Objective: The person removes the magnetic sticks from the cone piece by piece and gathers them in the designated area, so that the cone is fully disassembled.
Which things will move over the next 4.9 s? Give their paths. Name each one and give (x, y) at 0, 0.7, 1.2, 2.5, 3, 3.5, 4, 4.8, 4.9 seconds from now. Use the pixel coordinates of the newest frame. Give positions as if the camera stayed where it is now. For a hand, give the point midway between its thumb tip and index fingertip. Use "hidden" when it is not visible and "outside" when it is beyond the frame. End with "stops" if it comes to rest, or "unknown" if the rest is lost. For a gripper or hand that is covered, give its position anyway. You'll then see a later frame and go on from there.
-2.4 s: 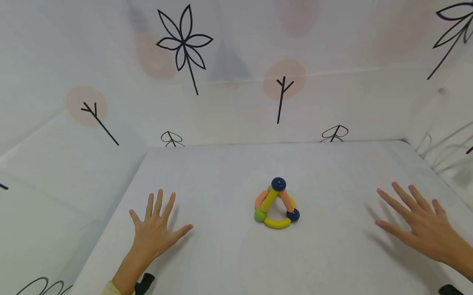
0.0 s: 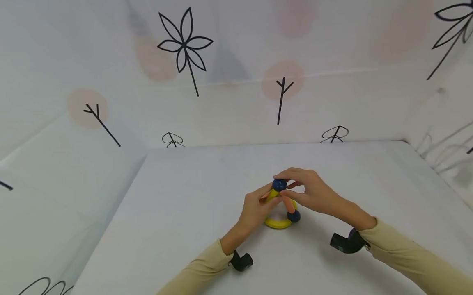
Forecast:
dark blue magnetic ball: (279, 185) (278, 185) (280, 182) (304, 171) (306, 171) (302, 174) stops
straight yellow magnetic stick: (271, 197) (269, 197) (271, 197) (273, 199) (273, 198) (272, 199) (270, 199) (241, 212) (238, 213)
left hand: (288, 192) (289, 191) (290, 192) (291, 193) (290, 193) (289, 193) (286, 194) (249, 211) (246, 214)
right hand: (285, 187) (283, 187) (283, 185) (309, 173) (312, 171) (308, 174) stops

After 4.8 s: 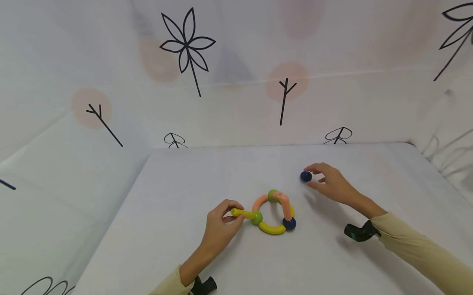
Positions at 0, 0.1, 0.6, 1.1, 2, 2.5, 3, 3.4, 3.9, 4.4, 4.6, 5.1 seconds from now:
straight yellow magnetic stick: (242, 214) (240, 216) (237, 224) (241, 226) hidden hidden (240, 228) stops
straight orange magnetic stick: (286, 208) (286, 208) (286, 208) (288, 208) (314, 223) (316, 228) (315, 227) stops
straight orange magnetic stick: (278, 196) (278, 196) (278, 196) (278, 196) (278, 196) (279, 195) (275, 184) (267, 178) (264, 179) stops
left hand: (251, 213) (248, 216) (246, 223) (252, 226) (264, 215) (288, 194) (287, 175) (271, 165) (264, 167) (267, 172) (268, 176) (274, 188)
right hand: (314, 177) (313, 179) (296, 195) (292, 202) (325, 224) (331, 230) (327, 229) stops

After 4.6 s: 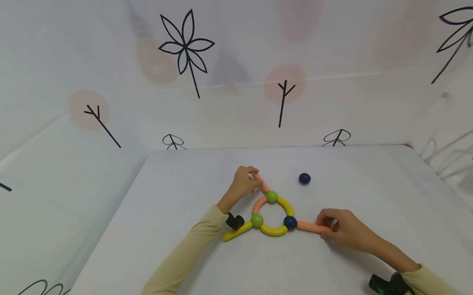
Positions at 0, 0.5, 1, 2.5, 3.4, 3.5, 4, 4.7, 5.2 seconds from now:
straight orange magnetic stick: (313, 228) (313, 227) (314, 226) (313, 227) (345, 207) (347, 203) (347, 189) (336, 179) (335, 176)
left hand: (267, 178) (273, 190) (292, 217) (302, 223) (299, 219) stops
right hand: (325, 232) (325, 231) (325, 229) (325, 232) (360, 211) (361, 208) (361, 192) (350, 179) (348, 176)

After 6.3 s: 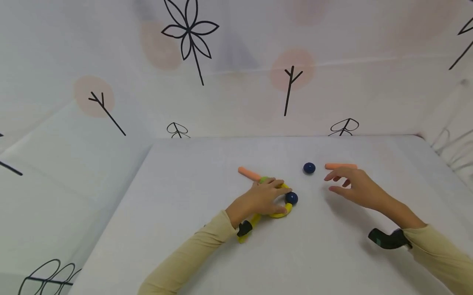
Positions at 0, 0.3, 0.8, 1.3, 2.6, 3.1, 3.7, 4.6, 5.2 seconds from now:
straight yellow magnetic stick: (250, 229) (252, 229) (262, 235) (273, 235) (299, 222) (300, 224) (327, 221) (343, 201) (347, 187)
straight orange magnetic stick: (250, 174) (247, 174) (237, 182) (220, 194) hidden hidden hidden hidden hidden
left hand: (297, 202) (294, 203) (293, 201) (283, 208) (285, 218) stops
right hand: (335, 186) (318, 201) (297, 223) (279, 238) (310, 227) (313, 230) (342, 226) (359, 205) (363, 190)

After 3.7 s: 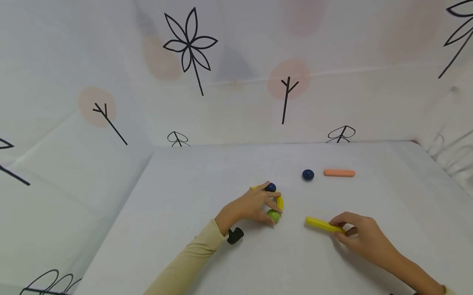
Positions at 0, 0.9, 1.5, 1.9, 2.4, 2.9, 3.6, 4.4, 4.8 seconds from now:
straight yellow magnetic stick: (325, 226) (341, 206) (345, 193) (345, 187) (343, 184) stops
straight orange magnetic stick: hidden hidden hidden hidden hidden hidden (235, 234) (250, 247) (275, 244)
ring of curved magnetic sticks and balls: (263, 202) hidden hidden (263, 203) (264, 203) (264, 203) (263, 207) (258, 208) (255, 210)
right hand: (340, 231) (357, 210) (360, 195) (361, 189) (358, 186) (360, 185) (342, 188) (306, 216) (295, 229)

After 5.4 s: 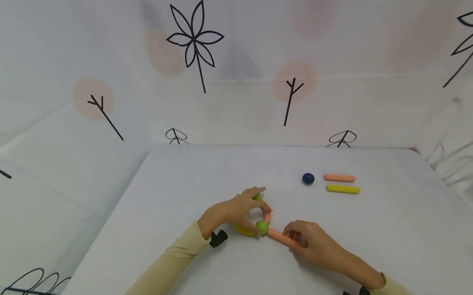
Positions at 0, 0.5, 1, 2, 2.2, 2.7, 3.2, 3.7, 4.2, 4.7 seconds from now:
straight orange magnetic stick: (284, 239) (287, 232) (288, 230) (290, 233) (298, 235) (320, 225) (333, 219) (340, 217) (346, 204) (347, 203)
right hand: (293, 243) (298, 234) (300, 233) (301, 238) (308, 238) (333, 230) (347, 225) (357, 220) (363, 208) (365, 206)

